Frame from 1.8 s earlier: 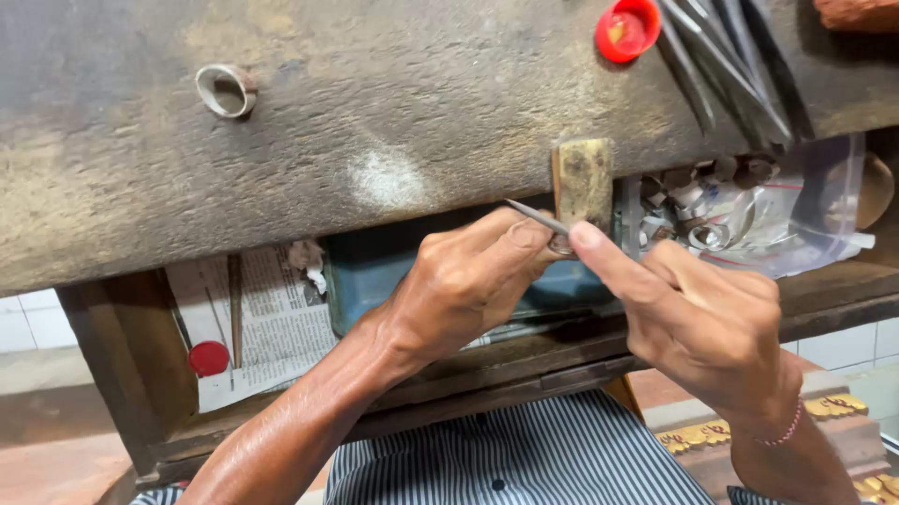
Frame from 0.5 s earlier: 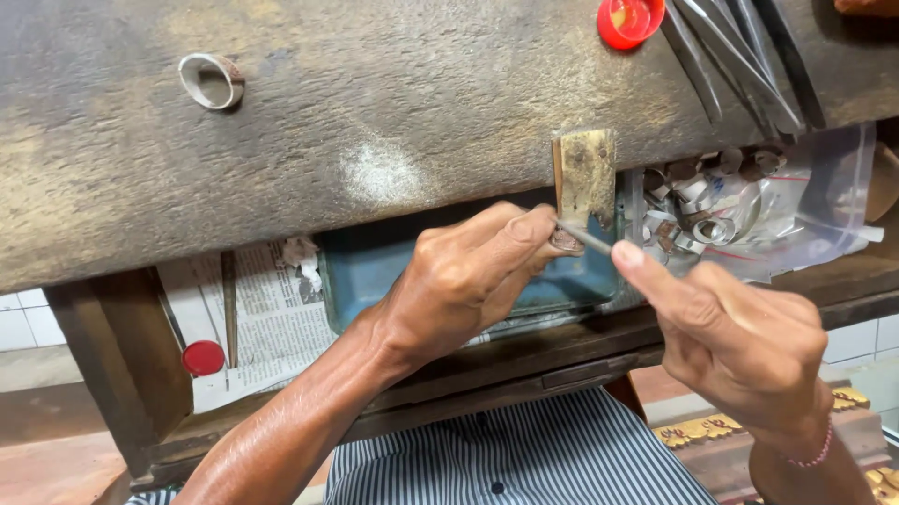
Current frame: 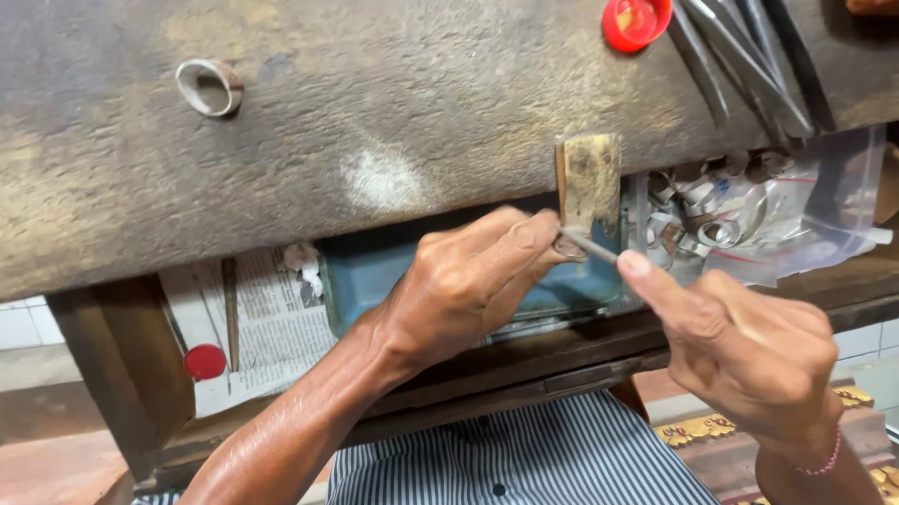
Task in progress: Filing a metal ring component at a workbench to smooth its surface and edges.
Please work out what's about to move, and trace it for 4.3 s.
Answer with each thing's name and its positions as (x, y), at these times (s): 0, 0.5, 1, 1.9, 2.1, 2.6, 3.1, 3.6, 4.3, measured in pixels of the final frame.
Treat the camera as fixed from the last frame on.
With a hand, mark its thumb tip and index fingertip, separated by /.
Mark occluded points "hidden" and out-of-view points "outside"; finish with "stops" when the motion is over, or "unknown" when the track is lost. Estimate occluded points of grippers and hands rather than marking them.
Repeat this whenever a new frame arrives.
small pointed metal file with red handle: (598, 250) (597, 252) (601, 255) (583, 232) (589, 253) (592, 251) (593, 249) (604, 249) (629, 261)
silver ring with square patterned face: (569, 247) (568, 244) (570, 246) (571, 246) (569, 247) (572, 246) (571, 245) (587, 274) (596, 293)
left hand: (557, 254)/(557, 235) (558, 255)/(558, 230) (558, 256)/(557, 233) (558, 258)/(562, 239) (558, 254)/(559, 252) (559, 258)/(560, 237) (559, 254)/(559, 232) (583, 297)/(593, 284) (598, 301)/(633, 285)
right hand: (708, 273)/(635, 264) (687, 286)/(635, 264) (685, 289)/(638, 268) (679, 260)/(623, 247) (694, 280)/(626, 268) (692, 275)/(632, 265) (691, 279)/(629, 262) (613, 274)/(629, 251) (623, 296)/(624, 274)

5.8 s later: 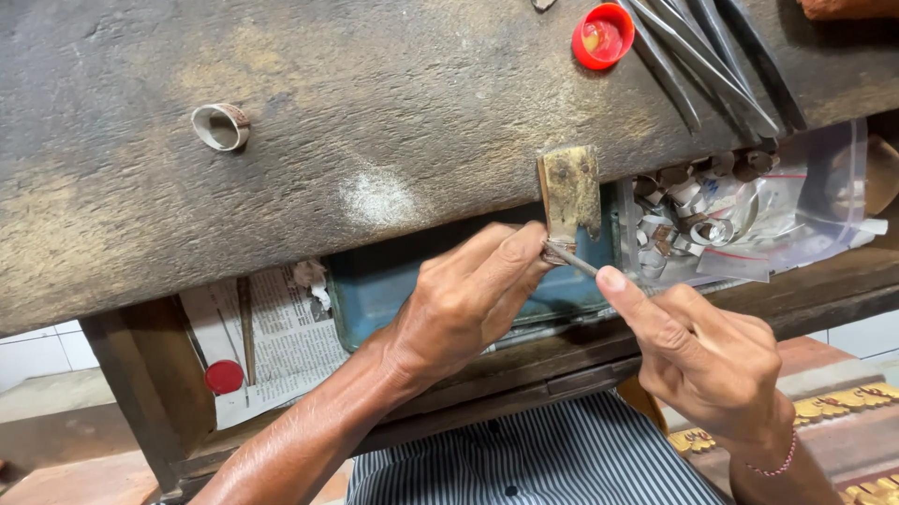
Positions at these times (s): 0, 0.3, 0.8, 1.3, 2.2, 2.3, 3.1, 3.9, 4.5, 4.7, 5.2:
small pointed metal file with red handle: (580, 264) (551, 232) (542, 226) (538, 224) (538, 221) (584, 223) (608, 270) (573, 256) (566, 255) (568, 248) (592, 250)
silver ring with square patterned face: (558, 252) (556, 254) (553, 252) (553, 252) (553, 251) (561, 253) (586, 286) (563, 271) (562, 277) (558, 262) (561, 253)
left hand: (544, 264)/(548, 240) (544, 262)/(549, 244) (544, 262)/(545, 247) (543, 264)/(547, 254) (547, 262)/(546, 251) (547, 263)/(548, 243) (583, 313)/(592, 273) (569, 304)/(563, 264) (569, 288)/(566, 274) (557, 274)/(553, 255) (552, 263)/(547, 239)
right hand: (681, 294)/(613, 277) (651, 270)/(589, 247) (644, 260)/(576, 240) (641, 250)/(577, 235) (639, 250)/(574, 233) (653, 264)/(616, 230) (609, 294)/(619, 272) (592, 274)/(597, 261) (589, 272)/(596, 257) (592, 265)/(598, 248) (659, 281)/(627, 262)

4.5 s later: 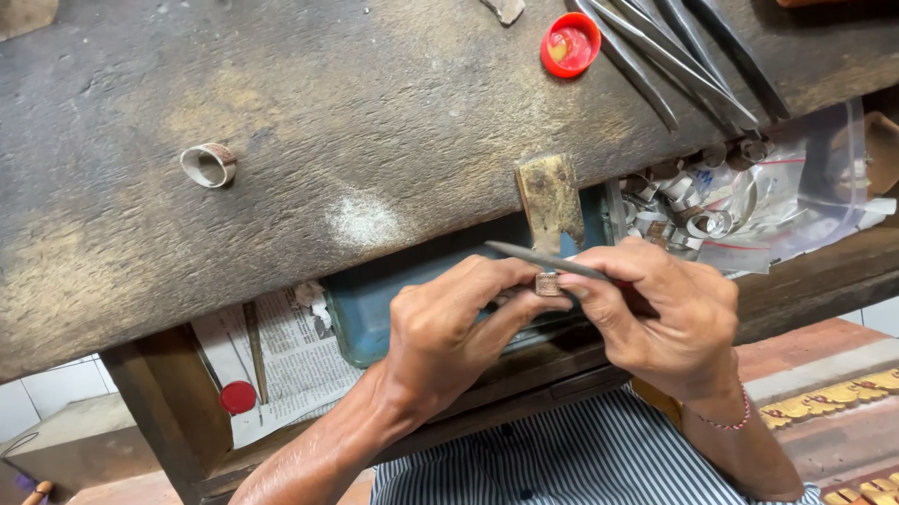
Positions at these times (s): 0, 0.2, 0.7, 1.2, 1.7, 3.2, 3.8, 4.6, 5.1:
small pointed metal file with red handle: (552, 261) (553, 254) (579, 254) (538, 250) (550, 257) (570, 262) (544, 253) (569, 260) (568, 261)
silver ring with square patterned face: (548, 283) (543, 269) (545, 260) stops
left hand: (554, 294)/(549, 281) (542, 281)/(536, 263) (537, 270)/(530, 247) (532, 265)/(531, 255) (532, 263)/(529, 259) (535, 263)/(528, 247) (534, 261)/(533, 259) (542, 263)/(535, 250) (540, 263)/(536, 251)
right hand: (575, 276)/(582, 261) (577, 269)/(582, 253) (649, 280)/(613, 265) (630, 277)/(571, 261) (648, 283)/(585, 269) (670, 284)/(604, 272) (648, 267)/(578, 258) (653, 282)/(605, 269) (666, 275)/(605, 270)

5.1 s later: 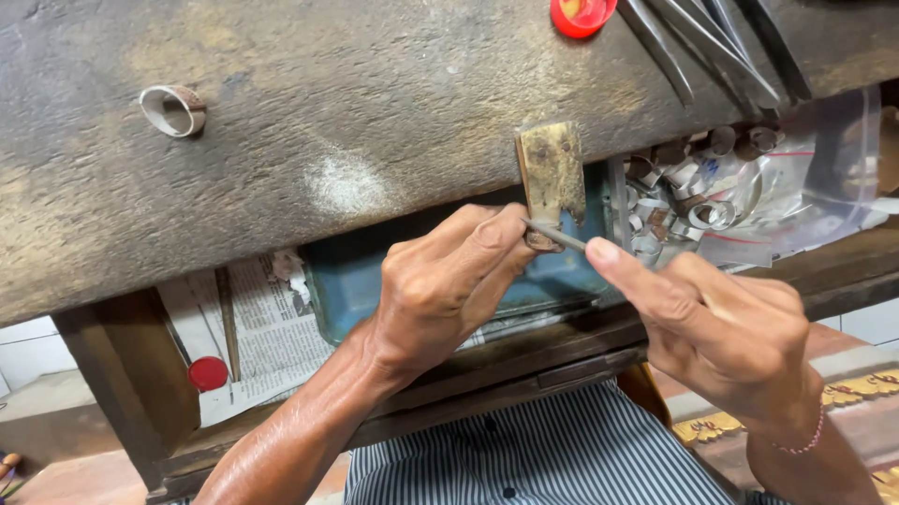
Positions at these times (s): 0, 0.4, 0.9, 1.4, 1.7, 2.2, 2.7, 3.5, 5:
small pointed metal file with red handle: (566, 240) (550, 236) (558, 238) (555, 237) (555, 226) (601, 232) (606, 251) (601, 241) (550, 234)
silver ring with square patterned face: (542, 238) (541, 240) (540, 237) (542, 238) (540, 237) (547, 249) (572, 265) (567, 263) (538, 242)
left hand: (536, 240)/(533, 226) (527, 242)/(529, 225) (526, 240)/(523, 222) (528, 236)/(524, 237) (532, 239)/(529, 225) (536, 262)/(534, 244) (565, 301)/(589, 253) (561, 302)/(590, 262) (532, 248)/(539, 231)
right hand: (668, 260)/(605, 250) (675, 257)/(592, 244) (671, 253)/(599, 244) (666, 259)/(592, 245) (666, 249)/(593, 236) (606, 264)/(615, 226) (598, 278)/(607, 270) (595, 274)/(602, 267) (651, 264)/(588, 245)

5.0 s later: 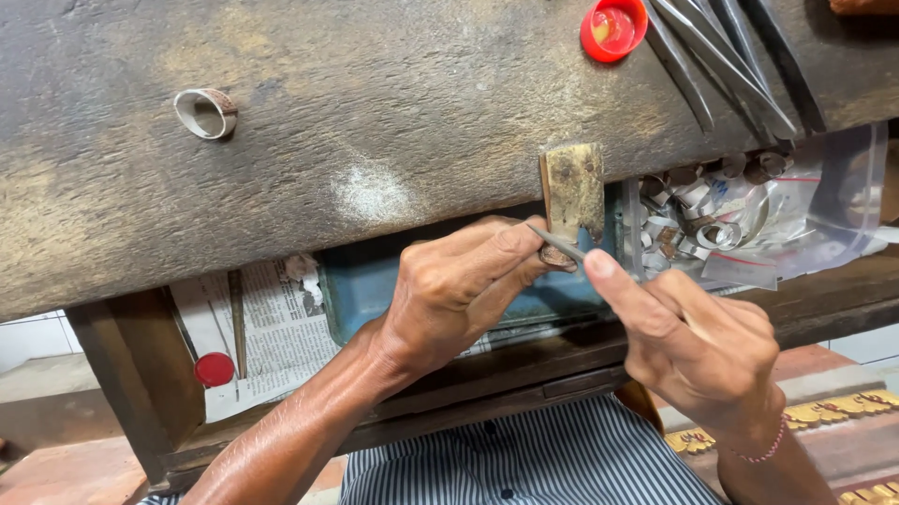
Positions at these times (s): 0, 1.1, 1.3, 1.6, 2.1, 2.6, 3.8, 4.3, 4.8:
small pointed metal file with red handle: (566, 248) (546, 235) (572, 241) (535, 231) (542, 229) (559, 243) (573, 232) (576, 242) (577, 244)
left hand: (550, 263)/(558, 246) (542, 259)/(553, 256) (546, 261)/(551, 244) (544, 260)/(549, 255) (545, 263)/(547, 256) (546, 257)/(544, 258) (547, 255)/(550, 237) stops
right hand: (664, 283)/(603, 262) (656, 266)/(585, 247) (692, 279)/(613, 260) (639, 259)/(577, 243) (657, 255)/(581, 241) (660, 274)/(597, 252) (673, 261)/(616, 248) (660, 270)/(615, 256) (668, 274)/(616, 258)

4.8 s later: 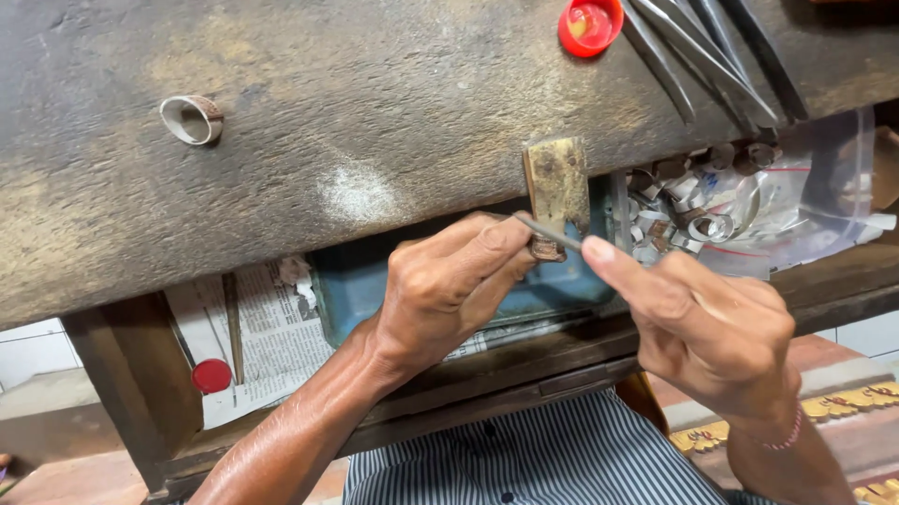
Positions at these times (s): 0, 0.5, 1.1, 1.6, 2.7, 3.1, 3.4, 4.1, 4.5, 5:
small pointed metal file with red handle: (560, 237) (572, 244) (568, 254) (555, 250) (529, 232) (541, 234) (570, 236) (582, 272) (593, 272) (578, 265)
silver ring with square patterned face: (546, 248) (547, 248) (549, 248) (548, 250) (545, 251) (549, 249) (550, 251) (562, 298) (561, 298) (550, 287)
left hand: (535, 251)/(538, 234) (533, 253)/(536, 230) (537, 252)/(536, 230) (535, 251)/(540, 233) (534, 250)/(542, 239) (540, 249)/(542, 239) (542, 254)/(540, 230) (562, 320)/(574, 304) (559, 320)/(592, 294) (543, 300)/(581, 286)
right hand: (651, 264)/(599, 249) (648, 274)/(608, 255) (662, 280)/(606, 264) (654, 277)/(591, 258) (632, 253)/(570, 239) (639, 263)/(581, 245) (649, 273)/(608, 250) (593, 297)/(603, 274) (596, 298)/(602, 283) (581, 292)/(590, 285)

